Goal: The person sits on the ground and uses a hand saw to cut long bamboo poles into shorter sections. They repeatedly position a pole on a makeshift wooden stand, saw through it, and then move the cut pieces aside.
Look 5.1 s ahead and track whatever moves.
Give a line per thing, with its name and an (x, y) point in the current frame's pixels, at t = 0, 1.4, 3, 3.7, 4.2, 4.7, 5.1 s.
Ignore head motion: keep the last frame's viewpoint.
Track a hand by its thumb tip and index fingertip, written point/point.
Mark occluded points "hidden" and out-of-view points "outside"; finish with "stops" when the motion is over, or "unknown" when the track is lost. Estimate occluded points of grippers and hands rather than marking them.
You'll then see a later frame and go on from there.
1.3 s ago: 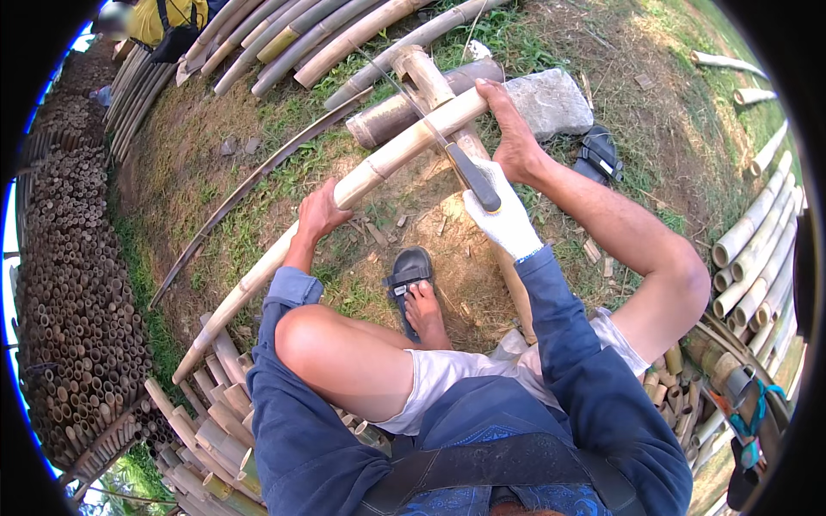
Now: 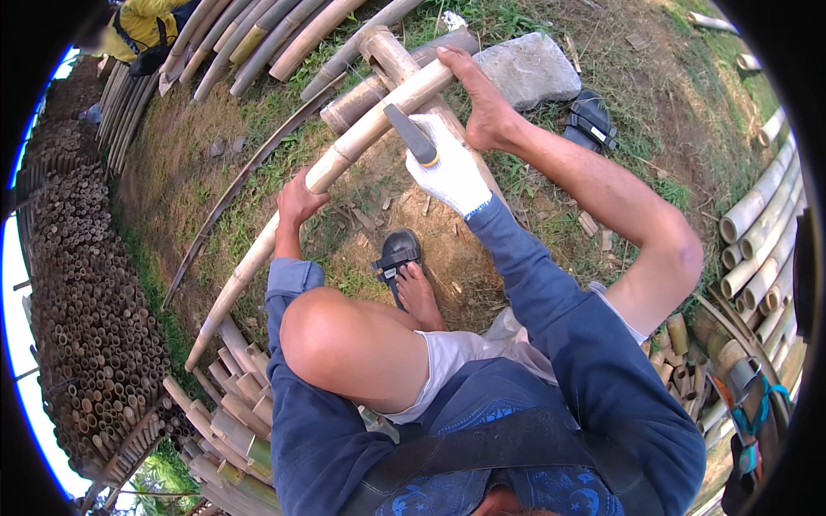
hand saw with yellow and black handle: (394, 114) (460, 205) (461, 224) (408, 130) (420, 132) (421, 151) (439, 167)
pale bamboo pole: (299, 206) (291, 227) (291, 222) (295, 209) (300, 204) (288, 213) (306, 202)
left hand: (326, 196)/(313, 171) (330, 209)/(316, 189) (316, 213)/(303, 191) (331, 196)/(319, 168) (325, 201)/(312, 176) (324, 200)/(312, 177) (335, 190)/(322, 160)
right hand: (408, 161)/(411, 125) (502, 286)/(506, 245) (501, 286)/(499, 246) (439, 175)/(441, 145) (440, 185)/(441, 153) (450, 198)/(451, 169) (467, 222)/(470, 185)

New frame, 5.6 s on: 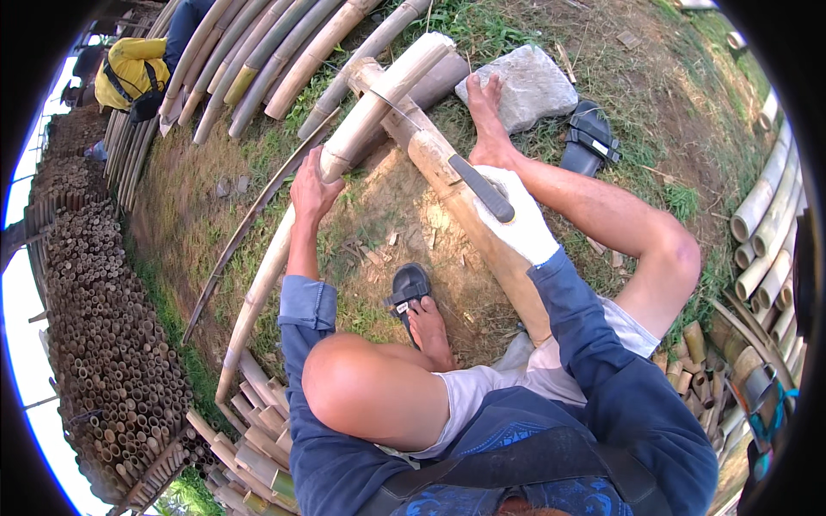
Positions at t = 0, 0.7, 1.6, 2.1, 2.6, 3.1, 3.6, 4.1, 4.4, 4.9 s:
hand saw with yellow and black handle: (441, 155) (474, 173) (452, 139) (629, 85) (637, 119) stops
pale bamboo pole: (299, 209) (315, 201) (314, 201) (294, 232) (296, 244) (299, 231) (341, 145) (362, 172) (356, 271) (312, 335)
short bamboo offcut: hidden hidden (427, 79) (427, 79) (427, 81) (518, 78) (629, 411) hidden hidden hidden
left hand: (340, 181)/(322, 147) (391, 136)/(366, 114) (394, 132)/(370, 110) (369, 169)/(332, 130) (358, 192)/(330, 176) (352, 184)/(324, 170) (351, 180)/(326, 161) (367, 220)/(346, 190) (389, 272)/(366, 234) (312, 327)/(304, 349)
right hand: (479, 208)/(480, 175) (517, 232)/(512, 195) (504, 210)/(504, 179) (669, 169)/(662, 138) (466, 100)/(467, 65) (553, 113)/(547, 81) (623, 400)/(624, 387) (697, 419)/(706, 418) (543, 264)/(566, 216) (491, 208)/(492, 183)

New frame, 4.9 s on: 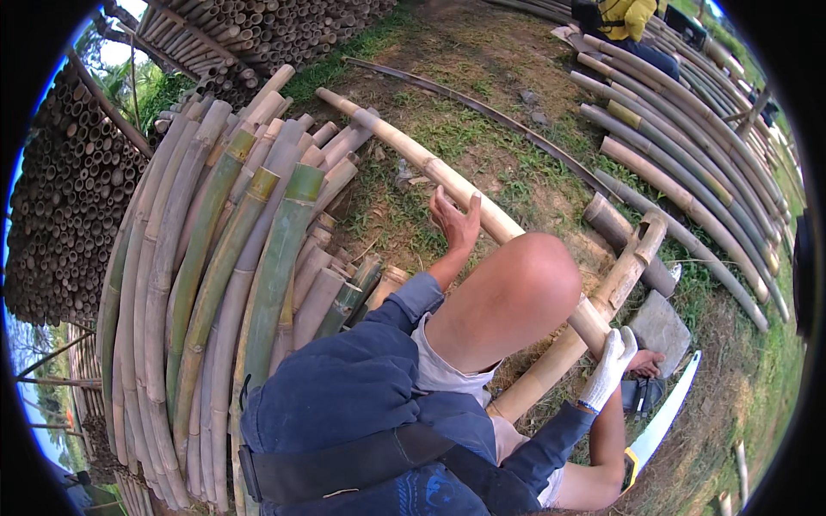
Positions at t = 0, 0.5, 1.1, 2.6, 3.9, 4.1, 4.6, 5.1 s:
pale bamboo pole: (471, 200) (485, 171) (246, 145) hidden hidden hidden hidden hidden
left hand: (475, 199)/(441, 190) (508, 186)/(499, 180) (206, 151)/(224, 135) (567, 310)/(595, 315) (584, 308)/(612, 303) (588, 316)/(616, 313) (591, 322)/(618, 318) (591, 325)/(617, 321)
right hand: (610, 332)/(619, 329) (646, 370)/(639, 368) (660, 117)/(647, 108) (626, 328)/(625, 322) (631, 327)/(632, 321) (632, 336)/(632, 329) (635, 348)/(637, 341) (662, 440)/(666, 448)

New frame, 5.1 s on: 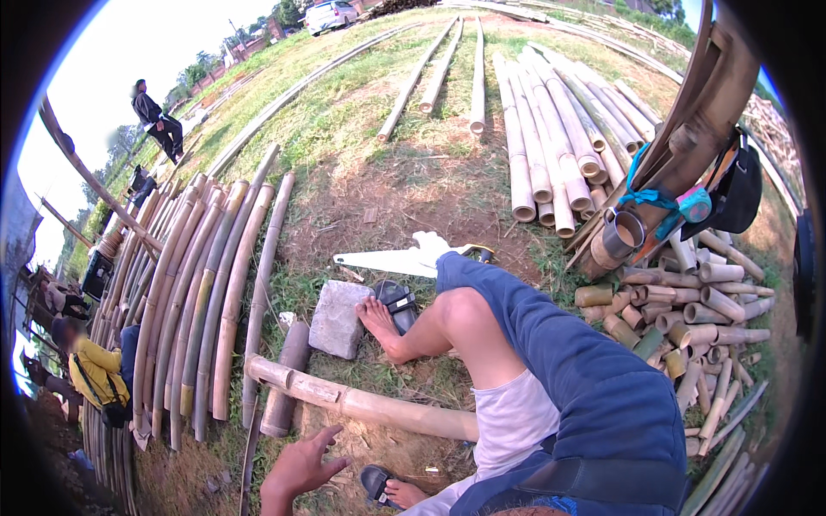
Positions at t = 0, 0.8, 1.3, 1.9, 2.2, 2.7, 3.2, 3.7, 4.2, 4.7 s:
hand saw with yellow and black handle: (403, 262) (413, 269) (415, 277) (502, 274) (496, 282) (510, 308) stops
left hand: (350, 463)/(335, 430) (336, 482)/(315, 450) (336, 466)/(318, 433) (347, 468)/(327, 431) (399, 479)/(385, 430) (436, 421)/(441, 368) (441, 388)/(452, 340) (409, 292)/(402, 274) (405, 237)/(395, 226) (424, 122)/(407, 114)
right hand: (408, 258)/(412, 242) (466, 264)/(476, 252) (461, 284)/(469, 275) (535, 329)/(544, 325) (524, 361)/(535, 348) (522, 344)/(526, 334) (484, 299)/(484, 285) (439, 212)/(442, 198) (457, 177)/(464, 170) (456, 178)/(463, 170)

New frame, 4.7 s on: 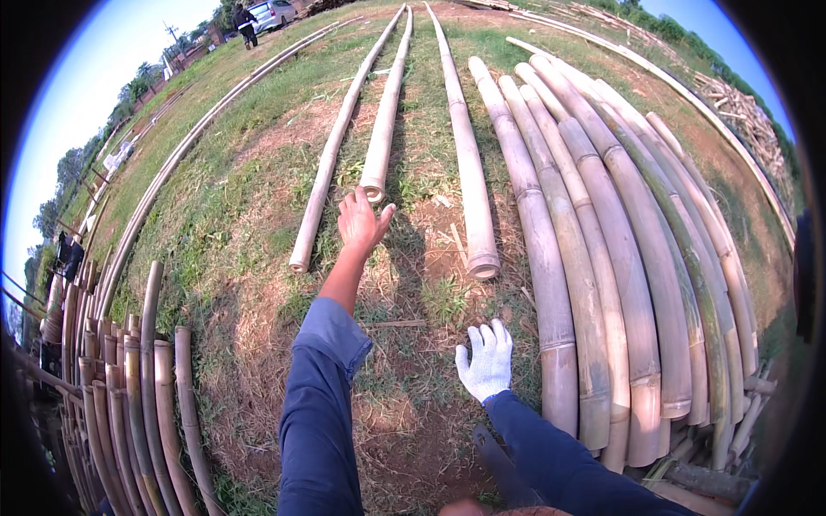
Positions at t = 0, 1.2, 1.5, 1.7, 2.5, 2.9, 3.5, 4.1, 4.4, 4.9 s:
long grey bamboo pole: (387, 110) (293, 412) outside outside outside hidden hidden hidden hidden hidden
left hand: (389, 212)/(355, 193) outside outside outside unknown
right hand: (460, 350)/(472, 330) (456, 334)/(466, 317) (427, 383)/(437, 359) (419, 470)/(419, 444) outside/(528, 515) outside/(525, 496) outside outside outside outside

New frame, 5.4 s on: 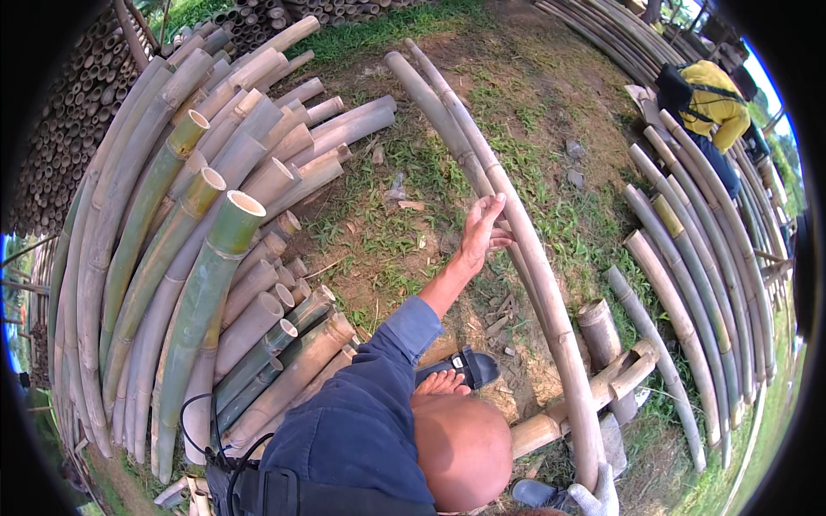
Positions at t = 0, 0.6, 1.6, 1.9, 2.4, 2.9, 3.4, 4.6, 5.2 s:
long grey bamboo pole: (527, 277) (563, 368) (587, 453) (575, 426) (581, 440) (592, 482) (573, 427) (584, 445) (581, 443)
thin split bamboo strip: (523, 232) (529, 273) (553, 390) (542, 347) (551, 352) (559, 367) (536, 336) (586, 437) (575, 421)
left hand: (502, 202)/(502, 208) (542, 287)/(533, 281) (530, 317)/(557, 312) (518, 293)/(547, 285) (518, 295)/(548, 285) (518, 295)/(546, 284) (510, 285)/(541, 275) (562, 422)/(593, 412) (553, 402)/(583, 386)
right hand: (577, 486)/(592, 463) (579, 491)/(601, 476) (578, 515)/(604, 506) (577, 470)/(606, 457) outside outside/(552, 512) outside outside outside

